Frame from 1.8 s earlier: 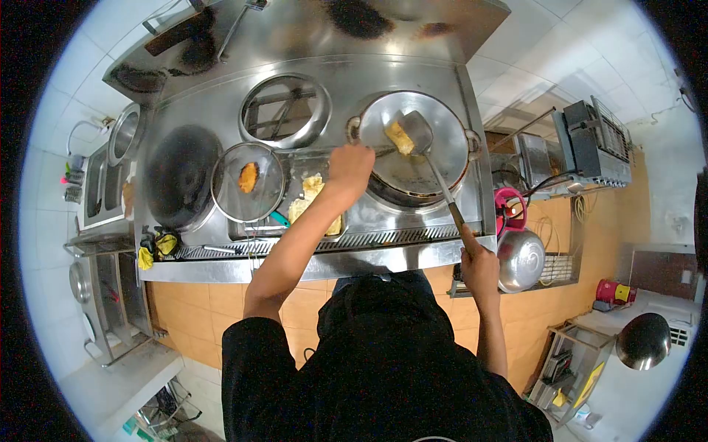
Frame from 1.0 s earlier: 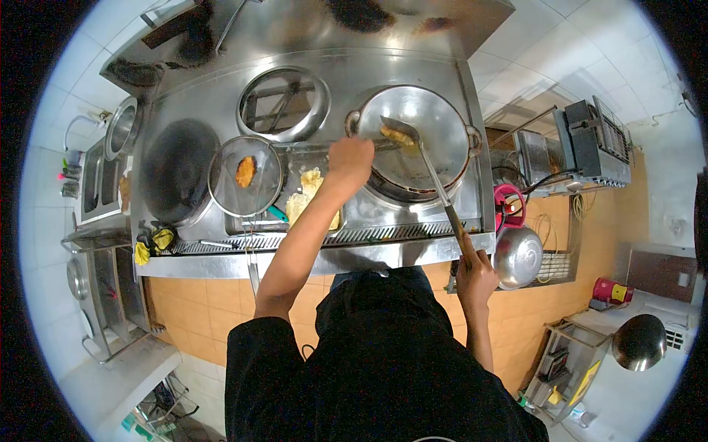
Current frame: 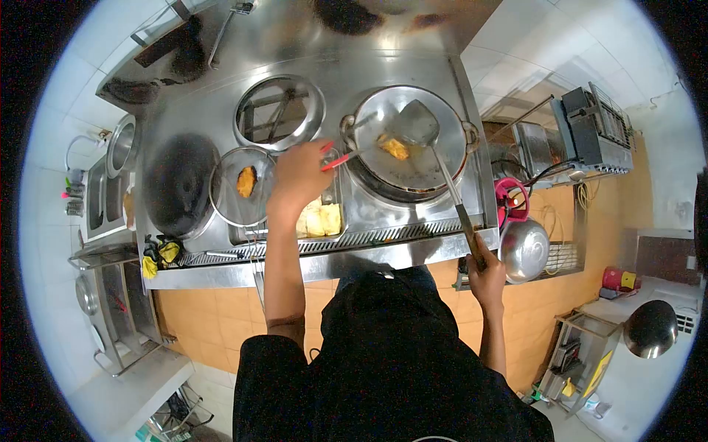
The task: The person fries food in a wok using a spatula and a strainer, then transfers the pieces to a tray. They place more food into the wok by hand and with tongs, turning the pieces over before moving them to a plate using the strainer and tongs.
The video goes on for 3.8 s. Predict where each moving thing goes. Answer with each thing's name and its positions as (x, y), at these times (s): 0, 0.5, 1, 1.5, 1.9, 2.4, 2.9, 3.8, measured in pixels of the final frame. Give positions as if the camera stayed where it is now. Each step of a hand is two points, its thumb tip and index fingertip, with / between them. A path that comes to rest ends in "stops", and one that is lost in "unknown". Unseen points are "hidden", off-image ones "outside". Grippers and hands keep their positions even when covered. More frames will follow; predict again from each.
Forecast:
long metal spatula with wooden handle: (449, 182) (454, 181) (471, 177) (460, 182) (457, 196) (440, 200) (432, 209) (419, 202)
metal tongs with red handles: (350, 147) (363, 144) (394, 161) (391, 187) (382, 191) (324, 221) (328, 215) (328, 215)
round wire mesh strainer: (246, 188) (246, 188) (246, 188) (246, 188) (246, 188) (246, 188) (246, 188) (227, 135)
golden fried food piece: (246, 181) (246, 181) (246, 181) (246, 181) (246, 181) (246, 181) (246, 181) (230, 124)
left hand: (334, 173)/(328, 143) (344, 168)/(328, 140) (380, 196)/(369, 185) (391, 222)/(373, 213) (388, 230)/(366, 224) (340, 241)/(322, 240) (277, 263)/(255, 253) (218, 264)/(220, 281)
right hand: (473, 255)/(480, 232) (475, 244)/(480, 223) (480, 238)/(487, 220) (464, 249)/(463, 233) (461, 254)/(458, 259) (446, 259)/(447, 263) (414, 268)/(414, 267) (393, 260)/(394, 257)

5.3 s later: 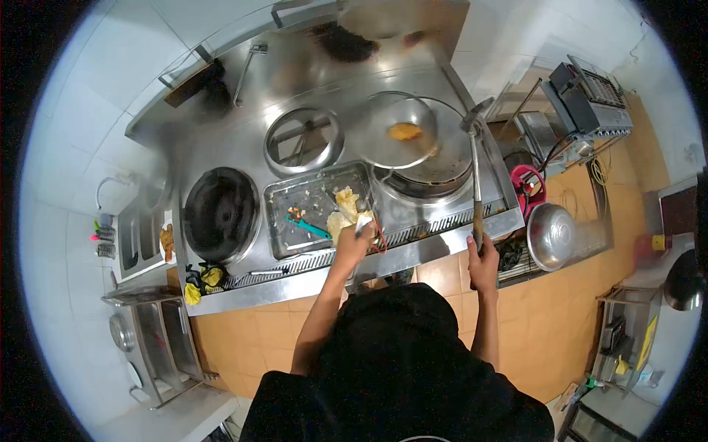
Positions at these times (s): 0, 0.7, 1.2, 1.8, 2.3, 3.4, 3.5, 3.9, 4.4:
long metal spatula with wooden handle: (477, 185) (454, 167) (364, 190) (242, 248) (296, 235) (445, 181) (446, 182) (472, 214) (483, 197)
round wire mesh strainer: (396, 131) (315, 146) (202, 199) (143, 261) (163, 222) (267, 162) (267, 168) (273, 188) (304, 170)
golden fried food piece: (405, 131) (326, 143) (211, 194) (148, 256) (169, 219) (278, 157) (278, 164) (282, 182) (312, 165)
left hand: (373, 223)/(370, 232) (310, 251)/(310, 268) (186, 297)/(189, 310) (151, 315)/(155, 325) (154, 294)/(155, 303) (275, 265)/(277, 285) (282, 273)/(284, 292) (308, 287)/(314, 305) (343, 266)/(348, 285)
right hand: (471, 237)/(472, 233) (449, 224)/(449, 227) (316, 252)/(316, 251) (214, 303)/(219, 302) (243, 286)/(252, 285) (447, 223)/(451, 230) (450, 226)/(454, 232) (485, 261)/(491, 265) (517, 218)/(523, 215)

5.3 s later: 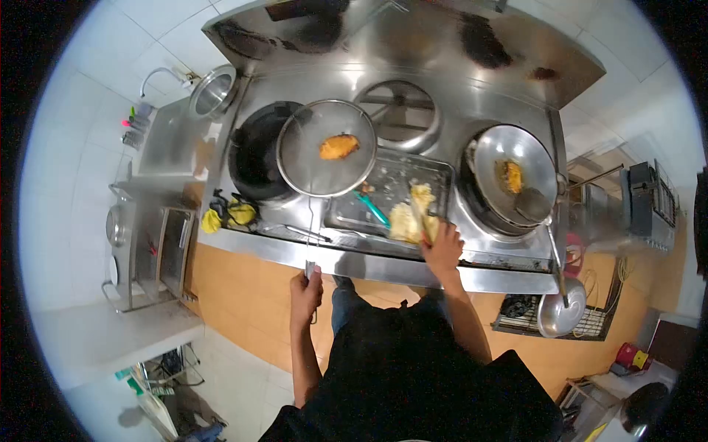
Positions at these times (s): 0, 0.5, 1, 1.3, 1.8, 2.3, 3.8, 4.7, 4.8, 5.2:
metal tongs with red handles: (426, 221) (395, 180) (218, 197) (193, 182) (182, 173) (187, 180) (202, 204) (181, 198) stops
round wire mesh strainer: (326, 149) (242, 152) (192, 162) (176, 161) (170, 154) (165, 150) (163, 148) (169, 154) stops
golden fried food piece: (338, 147) (269, 150) (218, 158) (199, 156) (194, 147) (199, 151) (221, 174) (205, 174) stops
left hand: (317, 265)/(317, 283) (223, 243)/(224, 257) (182, 240)/(185, 249) (166, 228)/(171, 234) (149, 209)/(151, 213) (148, 204)/(151, 208) (151, 200)/(154, 207) (156, 207)/(158, 212) stops
right hand: (426, 239)/(443, 222) (386, 219)/(410, 203) (220, 202)/(226, 221) (193, 187)/(199, 199) (181, 183)/(184, 188) (183, 188)/(192, 186) (194, 213)/(206, 213) (177, 198)/(180, 200) (175, 197)/(177, 198) (174, 193)/(176, 197)

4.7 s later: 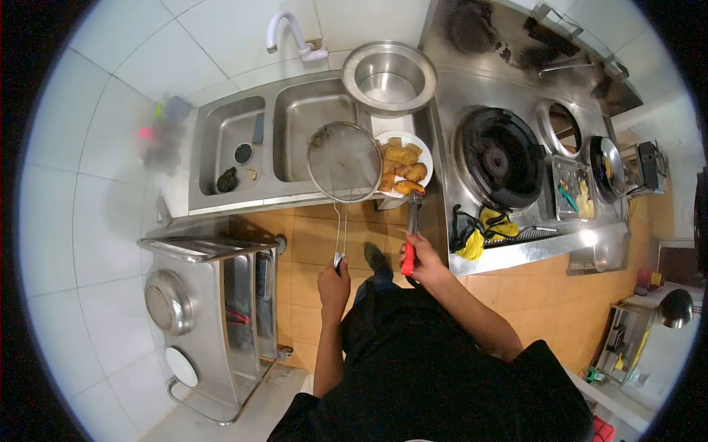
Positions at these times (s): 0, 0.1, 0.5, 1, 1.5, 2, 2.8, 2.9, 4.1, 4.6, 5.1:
metal tongs with red handles: (412, 229) (410, 229) (407, 226) (417, 231) (414, 227) (399, 238) (414, 227) (409, 229) (575, 229) (566, 213) (574, 212)
round wire mesh strainer: (344, 162) (343, 162) (343, 163) (345, 162) (344, 163) (342, 164) (325, 166) (327, 162) (575, 175) (565, 154) (568, 169)
left hand: (345, 256)/(338, 263) (344, 257)/(339, 264) (345, 255)/(340, 263) (346, 255)/(340, 264) (347, 254)/(341, 264) (346, 254)/(342, 264) (336, 256)/(334, 272) (336, 255)/(334, 271) (546, 247)/(540, 258) (558, 230)/(555, 241) (573, 244)/(569, 257)
right hand: (407, 231)/(408, 232) (405, 229)/(405, 231) (403, 223)/(403, 229) (417, 230)/(415, 236) (413, 225)/(411, 232) (405, 248)/(405, 247) (425, 249)/(428, 238) (422, 253)/(423, 242) (576, 248)/(571, 244) (566, 231)/(573, 216) (578, 226)/(580, 209)

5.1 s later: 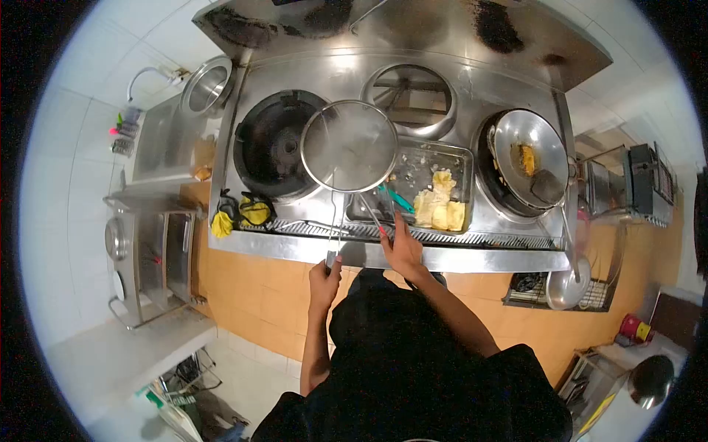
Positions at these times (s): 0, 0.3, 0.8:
round wire mesh strainer: (348, 146) (373, 155) (385, 162)
left hand: (337, 254)/(337, 271) (373, 256)/(370, 270) (385, 258)/(385, 270)
right hand: (385, 233)/(401, 209) (392, 235)/(411, 207) (416, 253)/(411, 238)

